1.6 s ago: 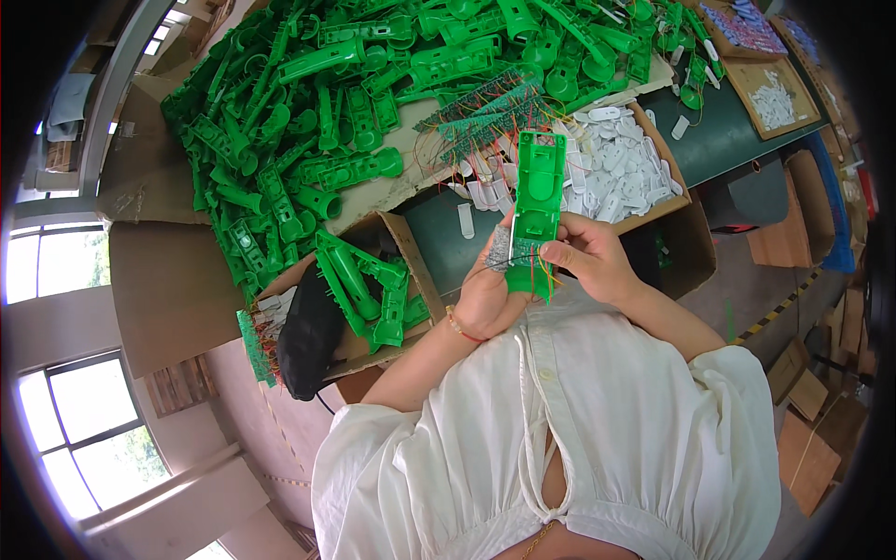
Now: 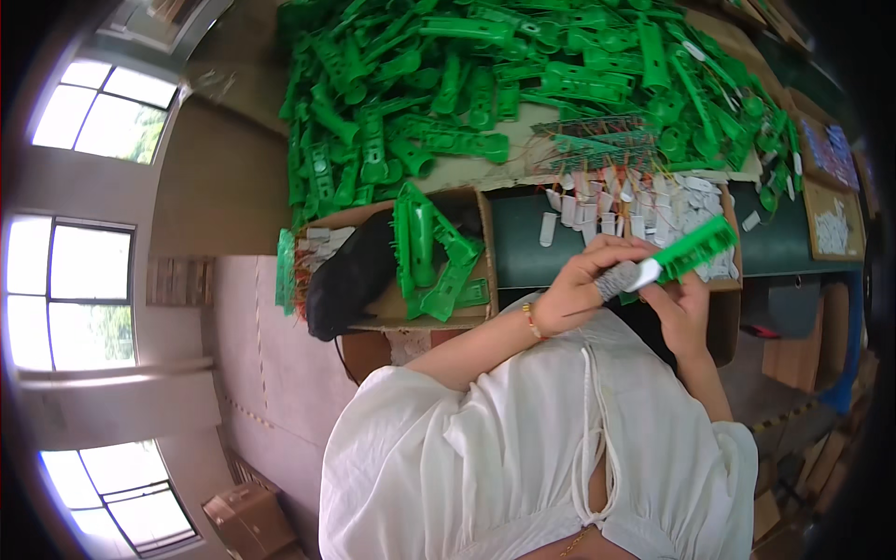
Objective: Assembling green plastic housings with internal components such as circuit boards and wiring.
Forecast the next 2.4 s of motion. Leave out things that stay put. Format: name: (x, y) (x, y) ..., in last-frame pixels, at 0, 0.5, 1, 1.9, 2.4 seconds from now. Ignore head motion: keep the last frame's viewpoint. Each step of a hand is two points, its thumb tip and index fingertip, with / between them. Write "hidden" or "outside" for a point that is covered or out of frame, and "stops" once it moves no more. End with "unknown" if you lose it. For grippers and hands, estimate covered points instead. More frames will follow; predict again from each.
green plastic housing with wiring: (685, 256) (759, 312) hidden hidden hidden
black mesh bag with straps: (351, 274) (351, 274) (363, 272) (196, 369) (282, 463)
left hand: (626, 283)/(645, 256) (336, 242)/(326, 222) (337, 261)/(338, 254) (156, 414)/(165, 414) (235, 473)/(248, 481)
right hand: (644, 281)/(646, 247) (747, 320)/(750, 311) (677, 324)/(680, 325) (449, 285)/(421, 262) (449, 277)/(419, 258)

